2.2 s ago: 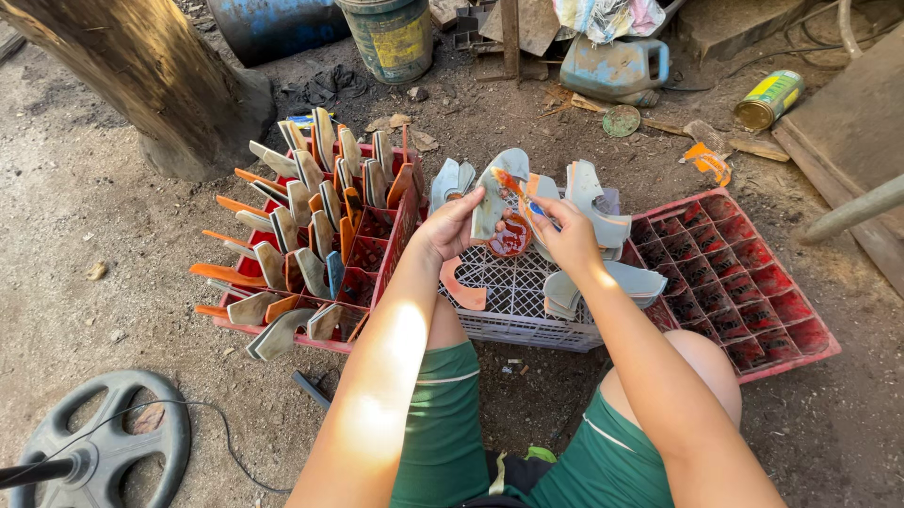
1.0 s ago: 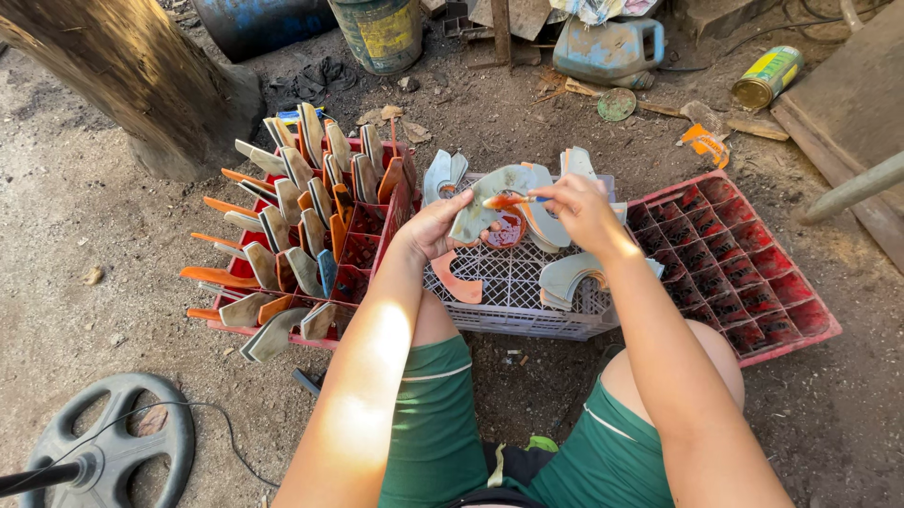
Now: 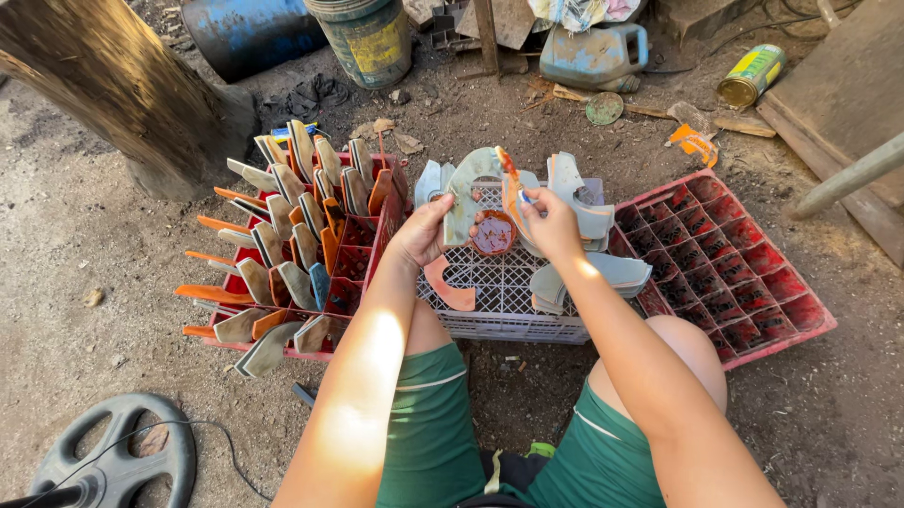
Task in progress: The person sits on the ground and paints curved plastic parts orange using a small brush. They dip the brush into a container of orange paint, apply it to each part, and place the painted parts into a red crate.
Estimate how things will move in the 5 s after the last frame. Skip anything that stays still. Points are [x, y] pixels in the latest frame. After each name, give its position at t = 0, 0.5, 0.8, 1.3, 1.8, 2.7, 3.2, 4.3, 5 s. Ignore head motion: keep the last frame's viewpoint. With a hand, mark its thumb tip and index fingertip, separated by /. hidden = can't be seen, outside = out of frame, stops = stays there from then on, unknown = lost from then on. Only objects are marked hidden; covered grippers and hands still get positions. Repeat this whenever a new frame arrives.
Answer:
grey-green curved plastic part: [460, 186] [452, 187] [452, 190] [459, 196] [452, 188] [437, 181] [432, 174] [472, 192] [448, 189]
small blue-handled paintbrush: [517, 185] [514, 185] [519, 183] [495, 199] [500, 206] [490, 223] [478, 238] [518, 185] [535, 175]
left hand: [448, 192]/[471, 198] [439, 191]/[466, 197] [437, 191]/[467, 197] [437, 190]/[472, 201] [433, 193]/[468, 197] [425, 193]/[453, 186] [426, 189]/[449, 177] [455, 206]/[487, 205] [429, 206]/[463, 203]
right hand: [516, 209]/[519, 197] [522, 200]/[524, 186] [530, 204]/[528, 189] [508, 214]/[502, 194] [518, 221]/[510, 203] [512, 237]/[500, 221] [505, 246]/[491, 233] [529, 204]/[527, 191] [546, 194]/[545, 177]

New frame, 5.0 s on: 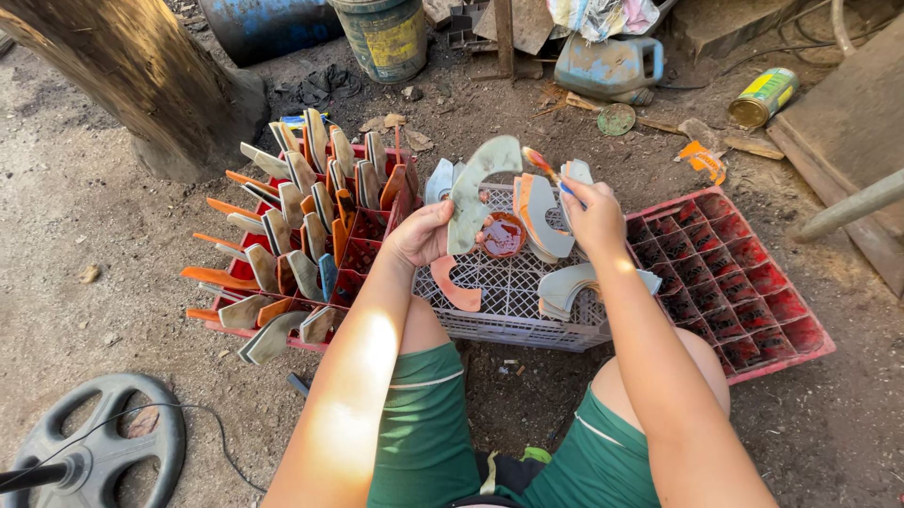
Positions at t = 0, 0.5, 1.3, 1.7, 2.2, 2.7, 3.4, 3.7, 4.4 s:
grey-green curved plastic part: [468, 186] [454, 183] [471, 182] [405, 196] [366, 209] [366, 209] [358, 215] [346, 219] [353, 215]
small blue-handled paintbrush: [554, 178] [527, 232] [532, 223] stops
left hand: [447, 202]/[481, 201] [435, 194]/[469, 185] [461, 187]/[482, 179] [390, 202]/[396, 187] [352, 212]/[368, 197] [348, 205]/[365, 192] [388, 234]/[398, 237] [393, 237]/[396, 237] [378, 219]/[356, 214]
right hand: [563, 198]/[563, 181] [540, 236]/[538, 233] [520, 221]/[517, 216] [463, 173]/[466, 183] [373, 193]/[378, 184] [362, 183]/[369, 177] [343, 208]/[351, 190] [335, 215]/[341, 192] [399, 183]/[403, 177]

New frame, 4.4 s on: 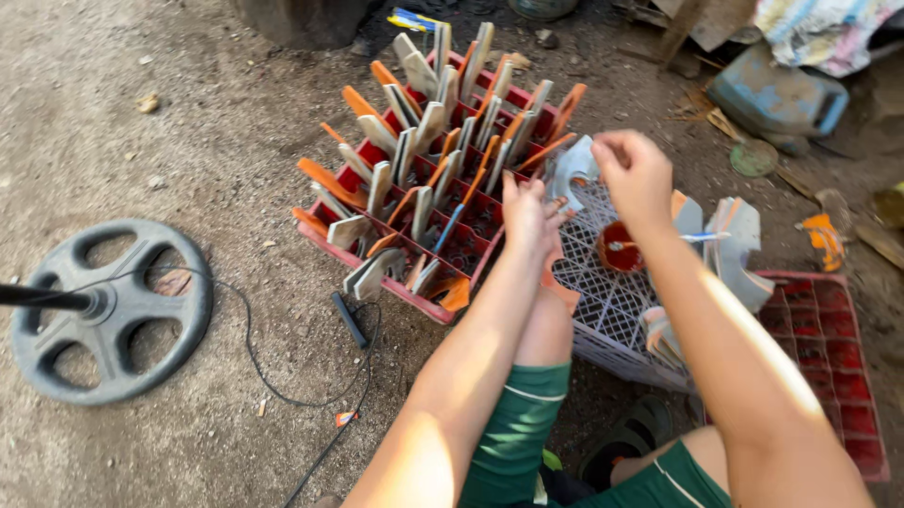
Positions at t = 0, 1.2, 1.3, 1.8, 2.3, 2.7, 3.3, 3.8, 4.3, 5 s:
small blue-handled paintbrush: [675, 240] [675, 240] [675, 240] [663, 236] [650, 241] [701, 226] [677, 256] [691, 247] [696, 248] [671, 257]
salmon-orange curved plastic part: [554, 282] [654, 253] [684, 220] [687, 206] [697, 208] [682, 195] [679, 217] [694, 191] [669, 176] [678, 192]
left hand: [542, 180]/[509, 161] [614, 225]/[595, 217] [619, 219]/[612, 230] [632, 208]/[633, 209] [637, 211]/[628, 203] [617, 207]/[614, 202] [618, 203]/[631, 209] [618, 189]/[629, 187] [609, 197]/[611, 192] [609, 196]/[614, 191]
right hand: [596, 154]/[600, 147] [609, 271]/[614, 242] [631, 264]/[634, 232] [690, 247]/[690, 235] [685, 245]/[682, 238] [747, 260]/[748, 248] [721, 275]/[714, 275] [735, 266]/[722, 257] [744, 265]/[731, 257] [692, 285]/[705, 264]

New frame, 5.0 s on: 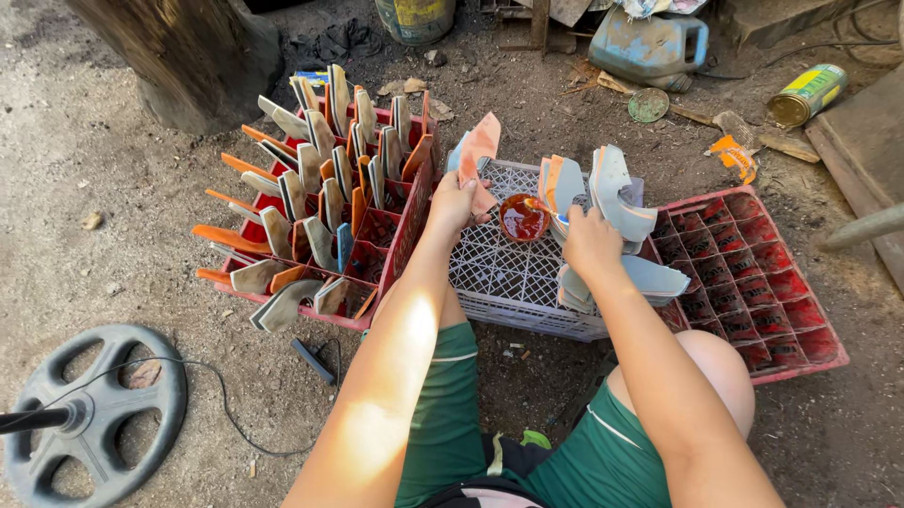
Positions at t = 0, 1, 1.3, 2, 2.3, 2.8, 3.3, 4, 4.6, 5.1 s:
small blue-handled paintbrush: [557, 216] [545, 191] [559, 185] [573, 186] [561, 197] [567, 202] [552, 208] [591, 177] [577, 173] [580, 183]
salmon-orange curved plastic part: [473, 158] [513, 169] [516, 166] [517, 172] [509, 164] [520, 167] [515, 165] [516, 154] [512, 153] [525, 164]
left hand: [471, 179]/[477, 174] [503, 195]/[507, 186] [503, 193]/[509, 185] [502, 198]/[508, 193] [495, 192]/[500, 190] [496, 197]/[500, 191] [486, 193]/[487, 180] [493, 173]/[516, 180] [492, 172]/[512, 177] [509, 207]/[497, 189]
right hand: [570, 235]/[574, 213] [554, 204]/[554, 191] [567, 198]/[568, 188] [580, 201]/[580, 191] [576, 213]/[569, 209] [579, 205]/[566, 209] [567, 215]/[556, 222] [603, 185]/[581, 183] [591, 196]/[581, 187] [591, 203]/[586, 188]

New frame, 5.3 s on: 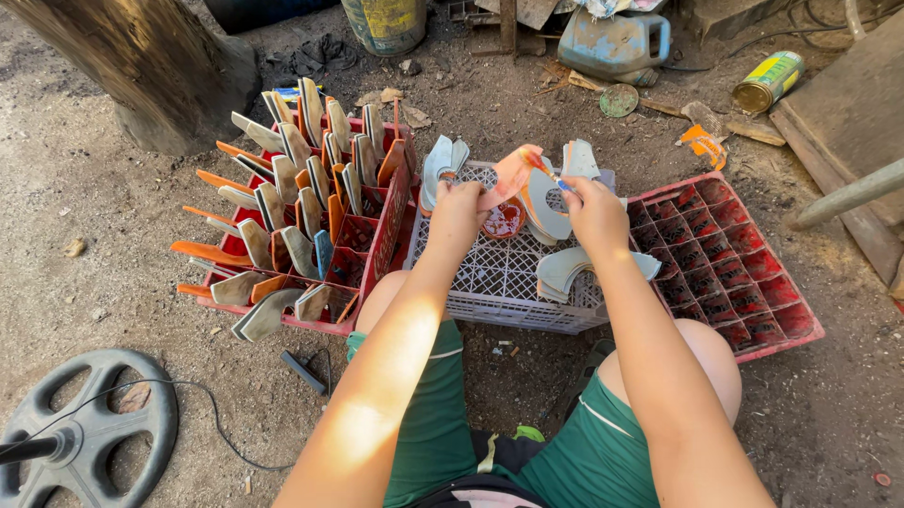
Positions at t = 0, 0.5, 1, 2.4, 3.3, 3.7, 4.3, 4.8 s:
small blue-handled paintbrush: [554, 176] [525, 209] [563, 185] [559, 185] [561, 171] [518, 194] [559, 169] [560, 178]
salmon-orange curved plastic part: [507, 176] [507, 183] [513, 183] [510, 177] [494, 168] [491, 167] [505, 172] [498, 171]
left hand: [484, 212]/[481, 196] [480, 217]/[478, 200] [483, 224]/[482, 204] [482, 219]/[480, 200] [484, 202]/[498, 200] [479, 198]/[491, 193] [490, 204]/[502, 199] [482, 202]/[494, 198]
right hand: [558, 200]/[559, 188] [550, 218]/[546, 204] [562, 208]/[562, 199] [568, 207]/[566, 192] [571, 189]/[569, 170] [541, 209]/[536, 196] [568, 190]/[565, 176] [571, 192]/[558, 185]

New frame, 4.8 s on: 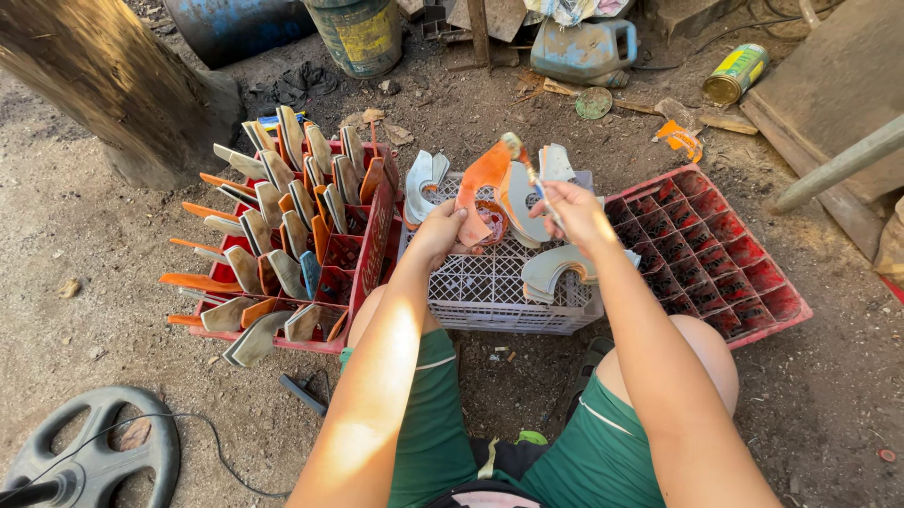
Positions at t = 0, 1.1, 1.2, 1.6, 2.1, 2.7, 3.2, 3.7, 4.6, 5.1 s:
small blue-handled paintbrush: [537, 181] [542, 162] [538, 169] [500, 203] [500, 191] [514, 182] [534, 171] [519, 175] [552, 165] [537, 185]
salmon-orange curved plastic part: [476, 178] [476, 170] [481, 168] [463, 167] [478, 173] [471, 170] [466, 169] [467, 149] [533, 217] [490, 195]
left hand: [463, 210]/[474, 205] [461, 202]/[473, 195] [466, 201]/[477, 192] [454, 197]/[460, 195] [469, 203]/[476, 198] [460, 201]/[476, 198] [459, 199]/[470, 198] [469, 189]/[481, 176] [491, 228]/[503, 204] [475, 239]/[471, 214]
right hand: [548, 194]/[536, 188] [556, 185]/[551, 172] [550, 188]/[546, 175] [519, 212]/[509, 204] [517, 208]/[513, 194] [530, 201]/[524, 191] [550, 179]/[528, 177] [499, 207]/[499, 210] [559, 196]/[565, 198] [547, 207]/[555, 210]

